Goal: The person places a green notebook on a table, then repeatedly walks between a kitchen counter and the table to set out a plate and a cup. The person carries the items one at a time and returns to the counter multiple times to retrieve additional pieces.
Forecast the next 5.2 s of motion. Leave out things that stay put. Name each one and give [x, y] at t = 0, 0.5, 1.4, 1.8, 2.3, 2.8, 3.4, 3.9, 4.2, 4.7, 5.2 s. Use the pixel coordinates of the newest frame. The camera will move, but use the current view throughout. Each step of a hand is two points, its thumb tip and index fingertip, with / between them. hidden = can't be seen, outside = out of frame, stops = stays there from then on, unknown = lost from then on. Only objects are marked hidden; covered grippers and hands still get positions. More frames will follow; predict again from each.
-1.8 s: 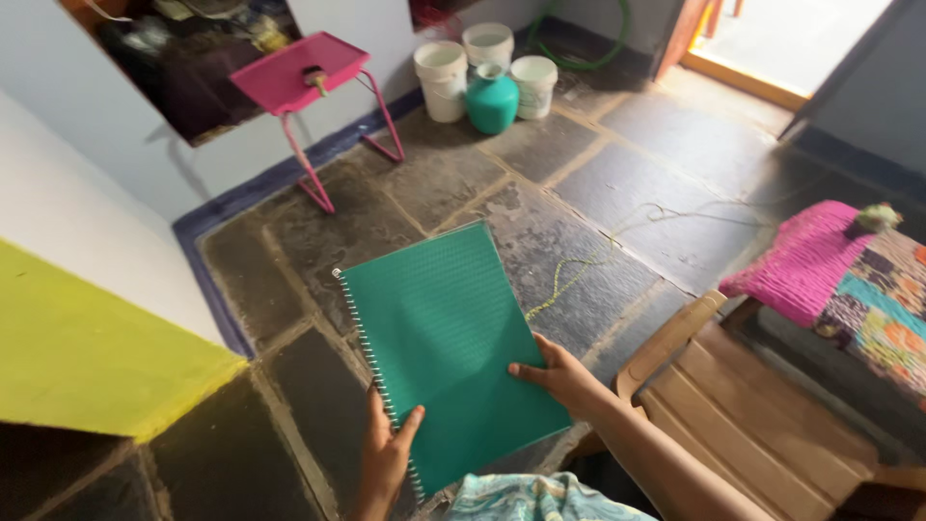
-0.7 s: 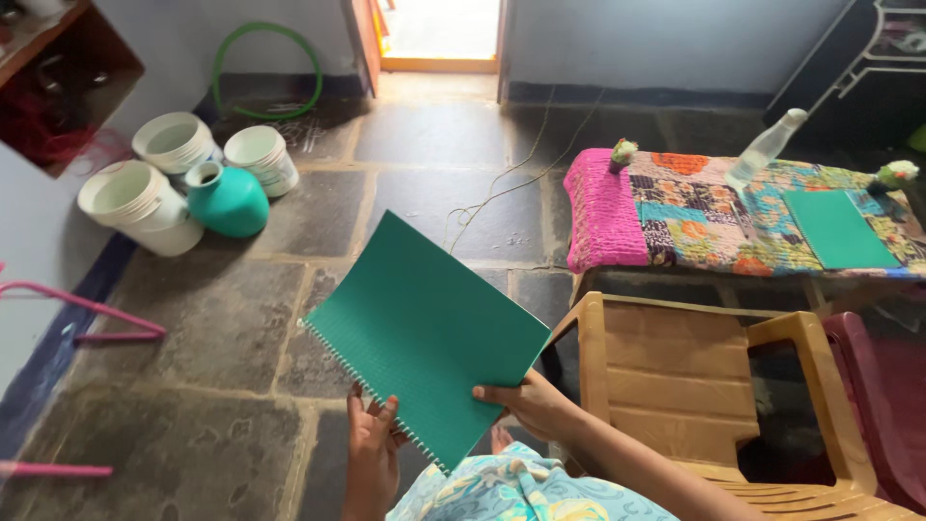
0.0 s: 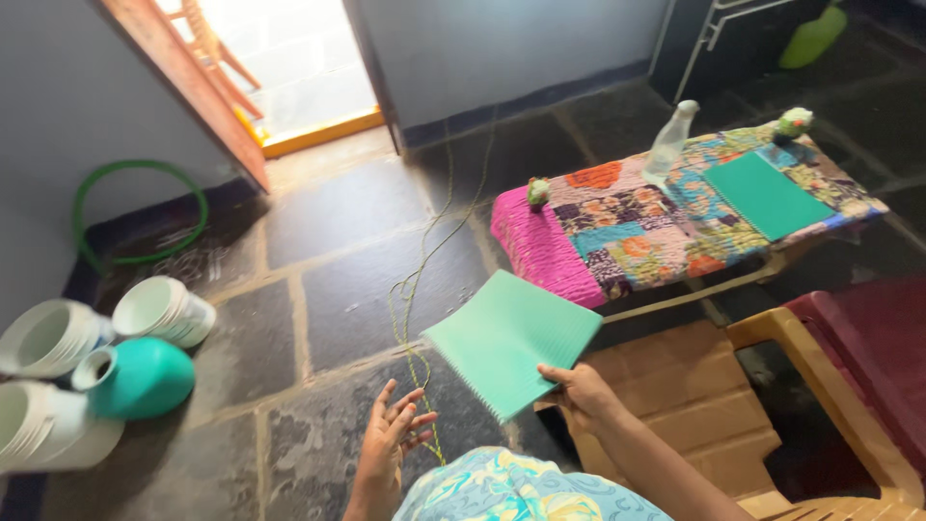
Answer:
green spiral notebook: [509, 342] [629, 313] [634, 212] [625, 233] [632, 235] [632, 235] [632, 235] [632, 235] [632, 235] [632, 235] hidden
left hand: [407, 407]/[391, 384] [489, 302]/[479, 284] [556, 200]/[555, 200] [544, 197]/[545, 202] [575, 203]/[580, 204] [598, 268]/[611, 269] [635, 298]/[657, 305] [612, 303]/[628, 313] [642, 351]/[657, 367] outside outside
right hand: [543, 367]/[534, 368] [638, 343]/[635, 338] [645, 223]/[640, 228] [645, 256]/[640, 258] [628, 279]/[629, 276] [710, 372]/[711, 364] [697, 500]/[706, 489] [651, 463]/[659, 454] outside outside outside

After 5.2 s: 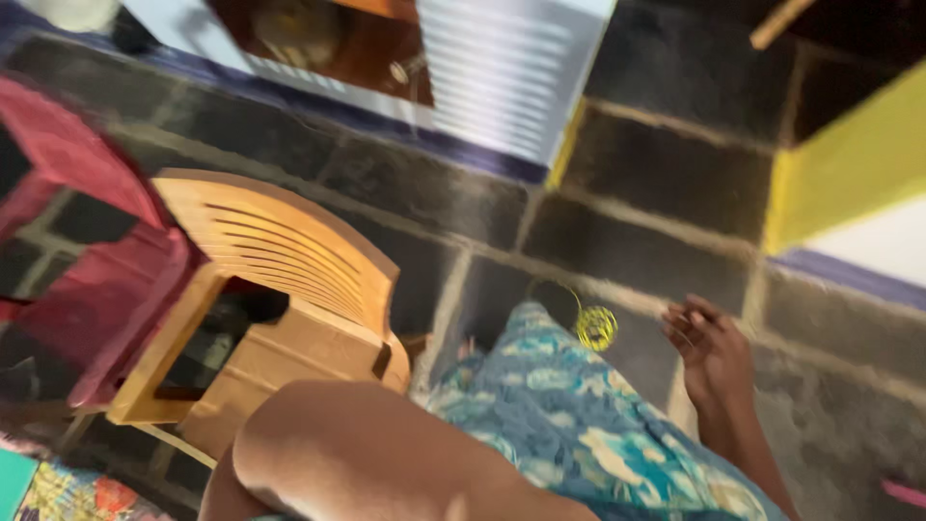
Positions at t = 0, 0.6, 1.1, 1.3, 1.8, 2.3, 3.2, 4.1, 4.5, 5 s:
left hand: [474, 428]/[484, 372] outside outside outside outside outside outside outside outside outside
right hand: [699, 319]/[693, 305] [750, 177]/[747, 167] [809, 110]/[805, 102] [894, 26]/[888, 17] outside outside outside outside outside outside

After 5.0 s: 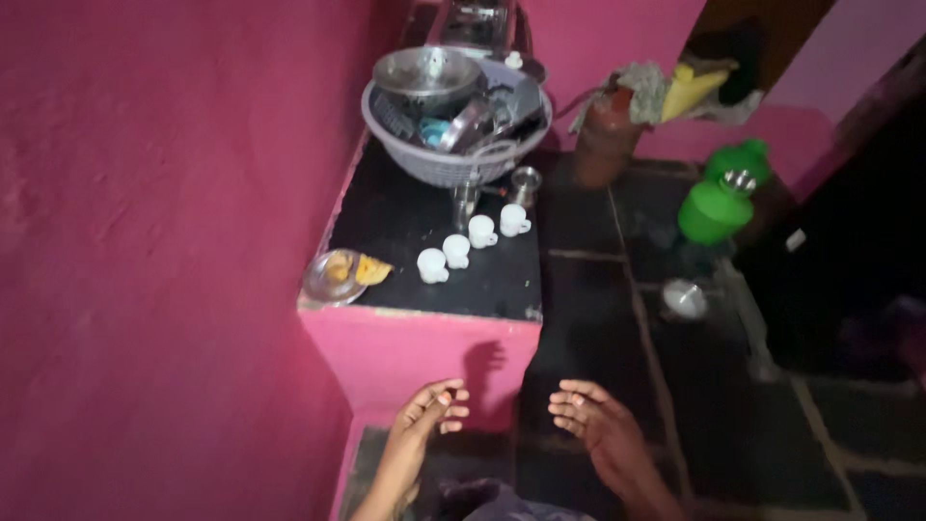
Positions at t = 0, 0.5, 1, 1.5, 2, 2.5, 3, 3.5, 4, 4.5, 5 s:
round grey plate: hidden hidden [537, 82] [533, 94] [593, 69] [516, 280] [504, 290] stops
small white cup: [514, 220] [514, 220] [514, 220] [514, 220] [514, 220] [514, 220] [514, 220] [514, 220] [517, 255] [510, 272] [512, 268]
left hand: [443, 399]/[459, 387] [487, 257]/[497, 252] [477, 229]/[477, 224] [499, 264]/[492, 261] [499, 260]/[493, 258] [499, 320]/[488, 316] [499, 327]/[484, 325] [504, 333]/[486, 332] [507, 335]/[489, 333] [510, 330]/[494, 328] [514, 311]/[496, 313]
right hand: [579, 404]/[564, 390] [587, 271]/[574, 269] [567, 119]/[562, 117] [538, 103]/[543, 100] [626, 72]/[629, 67] [541, 261]/[539, 262] [529, 274]/[521, 269] [525, 229]/[526, 223] [533, 262]/[532, 260] [525, 277]/[523, 272] [531, 205]/[539, 169]

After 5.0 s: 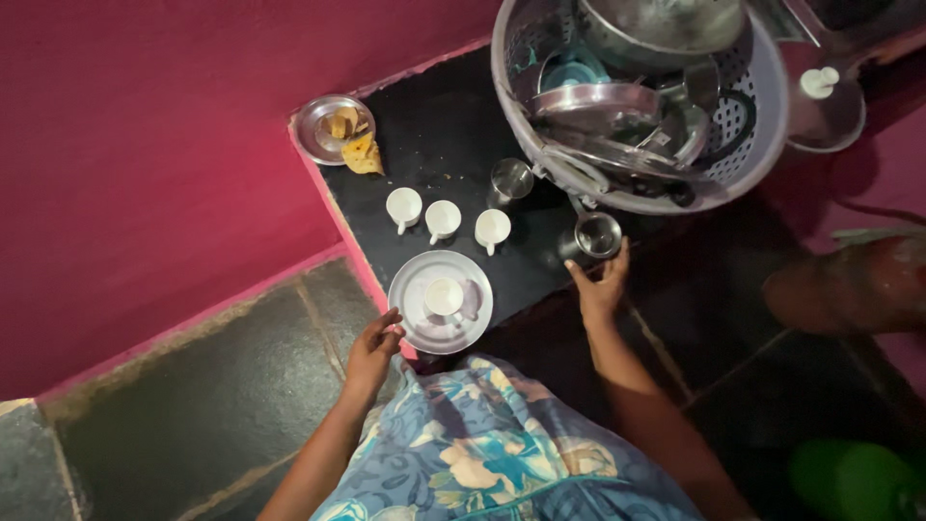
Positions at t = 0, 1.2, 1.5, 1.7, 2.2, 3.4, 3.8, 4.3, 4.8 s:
round grey plate: [440, 301] [440, 301] [440, 301] [440, 301] [440, 301] [440, 301] [440, 301] [421, 307] [179, 361]
small white cup: [443, 297] [443, 297] [443, 297] [443, 297] [443, 297] [443, 297] [443, 297] [419, 302] [129, 377]
steel tumbler: [592, 239] [476, 289] [473, 289] [472, 290] [472, 288] [545, 254] stops
left hand: [399, 331]/[396, 311] [397, 341]/[394, 322] [393, 342]/[389, 323] [392, 343]/[388, 323] [392, 343]/[389, 324] [398, 328]/[387, 311] [393, 327]/[386, 310] [381, 344]/[371, 329] [136, 444]/[121, 424]
right hand: [568, 264]/[624, 239] [478, 305]/[482, 265] [482, 308]/[475, 265] [482, 308]/[473, 265] [481, 305]/[471, 260] [530, 274]/[560, 241] [502, 313]/[501, 294] [474, 302]/[471, 285] [262, 324]/[252, 301]

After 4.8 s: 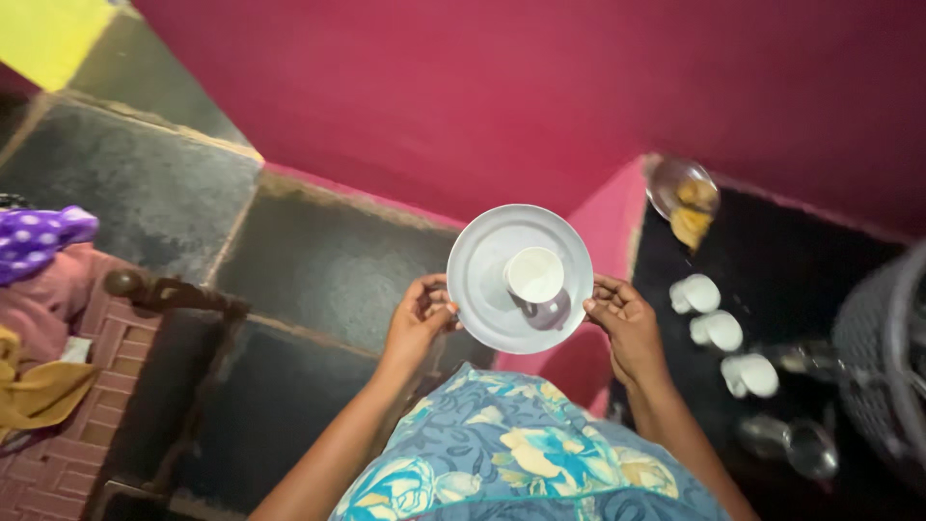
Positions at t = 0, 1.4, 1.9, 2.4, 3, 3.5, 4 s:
round grey plate: [519, 278] outside outside outside outside outside outside
small white cup: [534, 275] outside outside outside outside outside outside
left hand: [454, 305]/[449, 282] outside outside outside outside outside outside
right hand: [587, 303]/[589, 280] outside outside outside outside outside outside

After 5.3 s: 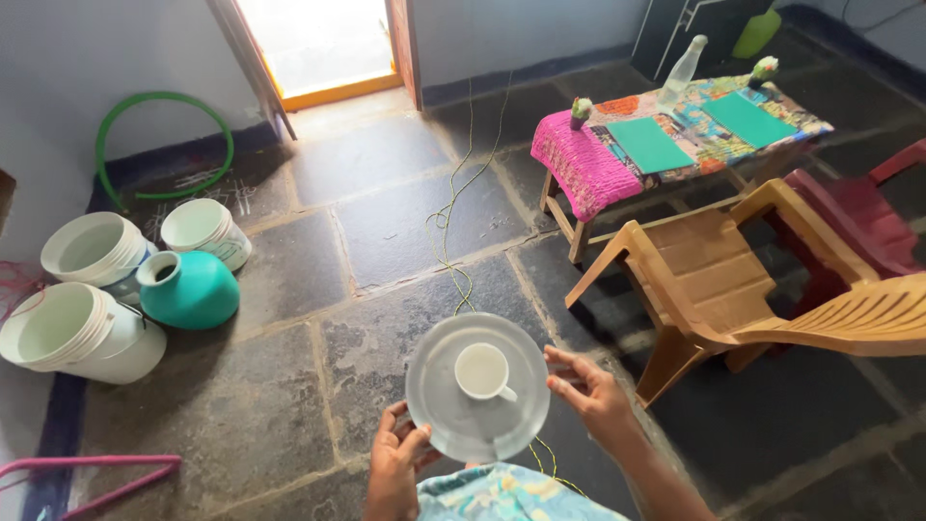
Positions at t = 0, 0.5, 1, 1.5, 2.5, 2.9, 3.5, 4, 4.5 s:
round grey plate: [477, 388] [501, 242] [550, 194] [573, 137] [566, 69] [558, 64] [560, 64] [597, 69] [642, 95]
small white cup: [482, 370] [507, 229] [568, 140] [622, 58] [630, 117] [614, 129] [611, 135] [624, 103] [640, 59]
left hand: [426, 425]/[419, 399] [457, 263]/[453, 249] [510, 198]/[508, 189] [536, 141]/[536, 135] [540, 74]/[534, 72] [534, 63]/[529, 63] [535, 62]/[530, 62] [567, 70]/[564, 68] [607, 87]/[608, 88]
right hand: [550, 380]/[546, 348] [545, 217]/[551, 208] [554, 171]/[573, 131] [610, 92]/[632, 62] [622, 140]/[634, 121] [608, 153]/[617, 137] [602, 161]/[617, 139] [634, 101]/[641, 104] [679, 94]/[684, 110]

